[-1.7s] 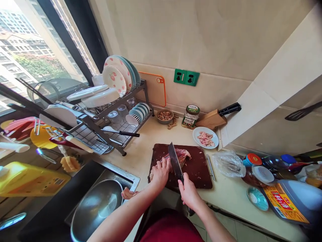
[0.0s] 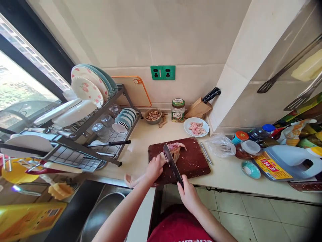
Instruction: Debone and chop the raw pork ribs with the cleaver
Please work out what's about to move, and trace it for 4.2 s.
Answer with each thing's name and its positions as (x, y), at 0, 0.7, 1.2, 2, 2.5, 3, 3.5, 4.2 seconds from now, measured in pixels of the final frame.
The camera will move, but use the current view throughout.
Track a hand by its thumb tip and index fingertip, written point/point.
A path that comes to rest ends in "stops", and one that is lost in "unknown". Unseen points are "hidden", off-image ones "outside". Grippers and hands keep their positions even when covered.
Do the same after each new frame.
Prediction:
steel cleaver with black handle: (173, 164) (168, 165) (168, 168) (174, 156) (174, 158) (178, 155) (180, 156) (191, 171)
large raw bone-in meat piece: (170, 153) (167, 156) (168, 155) (169, 156) (170, 154) (170, 156) (170, 158) (175, 161)
left hand: (161, 168)/(161, 156) (161, 166)/(161, 161) (159, 164)/(161, 161) (167, 170)/(164, 161) (171, 166)/(164, 160) (172, 173)/(170, 165) (173, 170)/(173, 165) (176, 179)/(180, 174)
right hand: (180, 183)/(179, 180) (178, 181)/(178, 178) (176, 181)/(177, 177) (180, 170)/(180, 167) (183, 171)/(182, 170) (191, 165)/(191, 166) (192, 163)/(192, 164) (212, 185)/(209, 184)

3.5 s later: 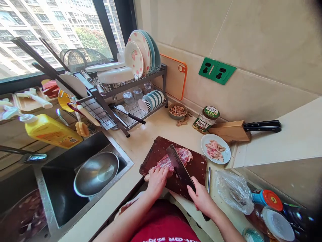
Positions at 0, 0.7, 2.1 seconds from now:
steel cleaver with black handle: (180, 168) (182, 191) (177, 208)
large raw bone-in meat piece: (170, 161) (172, 168) (172, 168)
left hand: (166, 174)/(168, 169) (163, 186)/(170, 184) (162, 186)/(166, 185)
right hand: (188, 185)/(187, 185) (196, 224)/(193, 219) outside/(178, 238)

